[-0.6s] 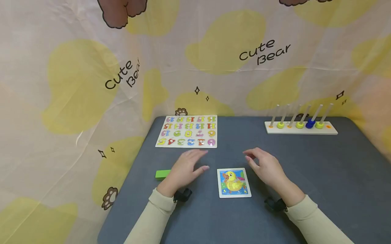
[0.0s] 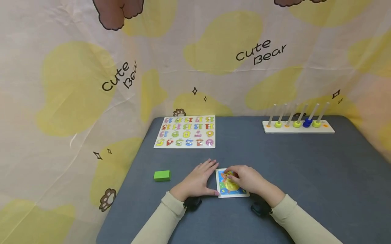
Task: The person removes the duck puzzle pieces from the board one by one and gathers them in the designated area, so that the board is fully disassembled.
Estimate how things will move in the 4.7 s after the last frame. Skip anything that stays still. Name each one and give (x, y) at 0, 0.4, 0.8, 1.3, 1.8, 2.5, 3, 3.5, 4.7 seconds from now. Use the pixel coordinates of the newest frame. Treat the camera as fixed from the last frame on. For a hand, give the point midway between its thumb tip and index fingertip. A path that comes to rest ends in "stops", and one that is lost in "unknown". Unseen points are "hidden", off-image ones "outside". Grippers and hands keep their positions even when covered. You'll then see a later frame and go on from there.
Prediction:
blue corner puzzle piece with orange duck beak: (222, 176) (222, 176) (222, 176) (222, 176) (222, 176) (222, 171) (222, 171) (222, 171) (238, 159)
right hand: (224, 177) (222, 177) (220, 177) (217, 174) (218, 172) (218, 172) (217, 170) (219, 169) (236, 161)

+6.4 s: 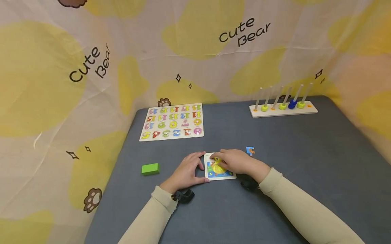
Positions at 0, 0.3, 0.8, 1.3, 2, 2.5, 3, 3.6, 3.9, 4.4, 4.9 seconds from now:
puzzle piece with yellow duck head: (218, 160) (218, 158) (219, 156) (246, 139) (264, 147) stops
right hand: (212, 162) (213, 161) (213, 160) (242, 142) (263, 151) (248, 142) (219, 161) stops

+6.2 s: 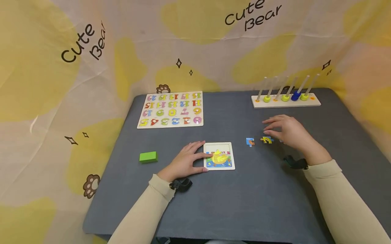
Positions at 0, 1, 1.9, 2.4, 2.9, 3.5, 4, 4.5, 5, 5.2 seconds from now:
blue, orange and yellow puzzle piece with duck chest: (213, 157) (210, 157) (212, 155) (213, 152) (248, 149) (252, 158) stops
right hand: (262, 135) (207, 157) (209, 157) (212, 153) (248, 150) (252, 158) (216, 155) stops

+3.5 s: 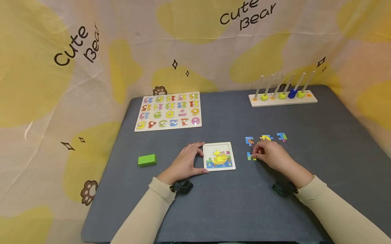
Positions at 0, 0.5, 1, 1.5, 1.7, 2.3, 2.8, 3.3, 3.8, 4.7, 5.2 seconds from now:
yellow puzzle piece with duck body: (219, 157) (219, 157) (217, 156) (218, 155) (218, 154) (223, 154) (222, 154) (233, 139) (268, 150) (270, 153) (271, 155)
right hand: (252, 157) (215, 155) (215, 155) (215, 154) (216, 154) (221, 156) (221, 153) (230, 136) (266, 147) (248, 152) (221, 157)

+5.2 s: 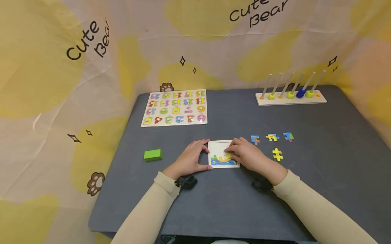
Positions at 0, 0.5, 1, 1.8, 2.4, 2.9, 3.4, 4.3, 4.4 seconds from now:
pink and yellow puzzle piece with duck tail: (230, 154) (229, 153) (271, 137) (292, 154) stops
right hand: (226, 155) (225, 154) (270, 137) (291, 152) (222, 155) (215, 160) (211, 162) stops

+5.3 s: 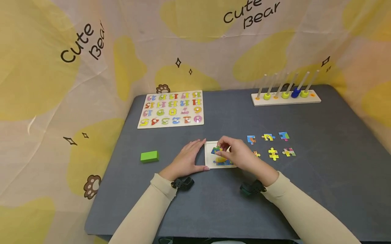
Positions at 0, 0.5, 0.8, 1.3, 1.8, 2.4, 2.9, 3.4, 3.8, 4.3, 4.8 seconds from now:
blue corner puzzle piece with green tab: (217, 150) (251, 168) (255, 169) (255, 170) (255, 170) (255, 170) (255, 170) (255, 170) (255, 170) (255, 170) hidden
blue and yellow puzzle piece with duck belly: (221, 162) (221, 162) (221, 162) (221, 162) (220, 161) (220, 160) (231, 149) (273, 167) (276, 172) stops
right hand: (215, 153) (251, 167) (255, 169) (242, 164) (217, 161) (218, 162) (232, 153) (273, 165) (277, 170) (267, 168) (222, 161)

